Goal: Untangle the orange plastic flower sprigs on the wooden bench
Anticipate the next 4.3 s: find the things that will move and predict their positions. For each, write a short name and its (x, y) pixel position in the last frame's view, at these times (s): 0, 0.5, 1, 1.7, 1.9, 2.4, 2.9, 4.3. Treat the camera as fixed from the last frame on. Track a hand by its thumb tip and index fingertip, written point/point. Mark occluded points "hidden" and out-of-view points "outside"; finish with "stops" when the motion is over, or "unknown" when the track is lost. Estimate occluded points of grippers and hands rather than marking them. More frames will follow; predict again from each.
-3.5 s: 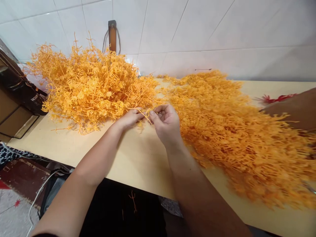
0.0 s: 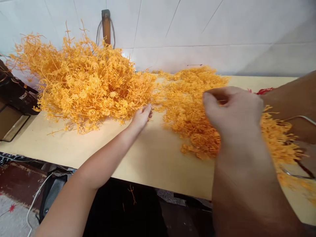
orange plastic flower sprig: hidden (129, 101) (137, 108) hidden hidden hidden hidden hidden
orange plastic flower sprig: hidden hidden hidden hidden hidden (146, 113) (137, 140) (151, 117)
right hand: (197, 98)/(197, 102) (131, 103)/(137, 107) (137, 119)/(144, 125) (216, 99)/(210, 103) (208, 93)/(216, 97) (148, 111)/(149, 116) (138, 141)/(147, 150) (148, 118)/(151, 126)

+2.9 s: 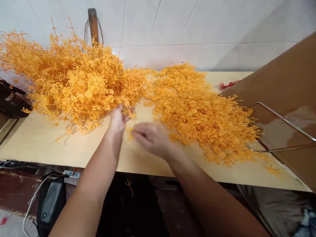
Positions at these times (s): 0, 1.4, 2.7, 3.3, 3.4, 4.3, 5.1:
orange plastic flower sprig: (130, 133) (141, 111) (156, 114) hidden hidden hidden hidden
orange plastic flower sprig: hidden hidden (138, 112) (132, 128) (129, 150) hidden hidden
left hand: (123, 103)/(127, 101) (143, 105)/(149, 106) (136, 102)/(137, 101) (134, 107)/(134, 109) (131, 106)/(131, 109) (144, 119)/(145, 120) (135, 100)/(140, 97)
right hand: (131, 134)/(139, 141) (139, 112)/(142, 119) (159, 110)/(161, 108) (130, 136)/(136, 142) (129, 148)/(136, 155) (135, 99)/(135, 100) (139, 105)/(142, 103)

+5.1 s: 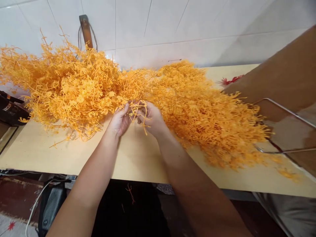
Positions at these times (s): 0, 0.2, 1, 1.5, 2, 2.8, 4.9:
orange plastic flower sprig: (139, 112) (137, 112) (133, 118) (134, 110) (156, 110) (194, 91) hidden
left hand: (129, 104)/(134, 101) (129, 105)/(134, 103) (127, 108)/(133, 107) (127, 106)/(132, 105) (134, 109)/(137, 111) (146, 112)/(143, 110) unknown
right hand: (133, 110)/(136, 107) (130, 114)/(129, 110) (133, 129)/(132, 126) (134, 111)/(139, 118) (165, 103)/(165, 103) (191, 93)/(197, 81) (103, 109)/(108, 105)

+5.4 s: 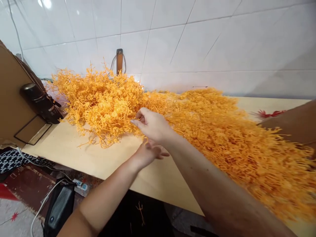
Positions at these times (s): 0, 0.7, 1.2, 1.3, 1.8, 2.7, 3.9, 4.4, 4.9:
orange plastic flower sprig: hidden (130, 135) (123, 174) (157, 149) (239, 128) hidden hidden hidden hidden
orange plastic flower sprig: hidden hidden hidden hidden hidden hidden (140, 143) (155, 156) (178, 162)
left hand: (165, 146)/(166, 142) (130, 128)/(141, 125) (127, 123)/(131, 124) (131, 131)/(135, 130) (122, 125)/(131, 129) (127, 134)/(128, 136) (142, 128)/(143, 133) (157, 139)/(149, 130) (160, 149)/(167, 154)
right hand: (132, 121)/(136, 120) (133, 138)/(130, 136) (129, 177)/(125, 177) (155, 153)/(152, 149) (229, 130)/(218, 119) (123, 126)/(129, 120) (155, 170)/(150, 173) (154, 157)/(164, 158) (189, 147)/(188, 153)

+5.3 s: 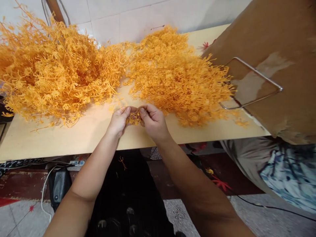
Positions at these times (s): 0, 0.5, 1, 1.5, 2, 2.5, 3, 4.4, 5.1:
orange plastic flower sprig: (134, 118) (131, 116) (121, 112) (129, 116) (125, 113) (129, 115) (133, 116) (131, 117) (131, 120)
left hand: (131, 107)/(136, 109) (128, 105)/(135, 104) (122, 104)/(130, 103) (126, 104)/(137, 104) (122, 102)/(133, 101) (122, 102)/(137, 102) (125, 103)/(140, 104) unknown
right hand: (137, 108)/(138, 115) (147, 106)/(150, 117) (148, 117)/(149, 127) (130, 113)/(130, 116) (130, 124)/(133, 131) (125, 119)/(124, 117) (124, 121)/(125, 119) (120, 120)/(131, 118) (131, 125)/(130, 129)

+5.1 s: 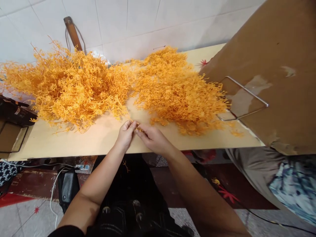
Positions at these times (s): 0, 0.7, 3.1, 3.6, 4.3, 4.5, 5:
tangled clump of orange flower sprigs: hidden hidden (88, 156) (124, 146) (127, 129) (122, 133) (125, 133)
right hand: (136, 131)/(135, 135) (128, 176)/(135, 185) unknown

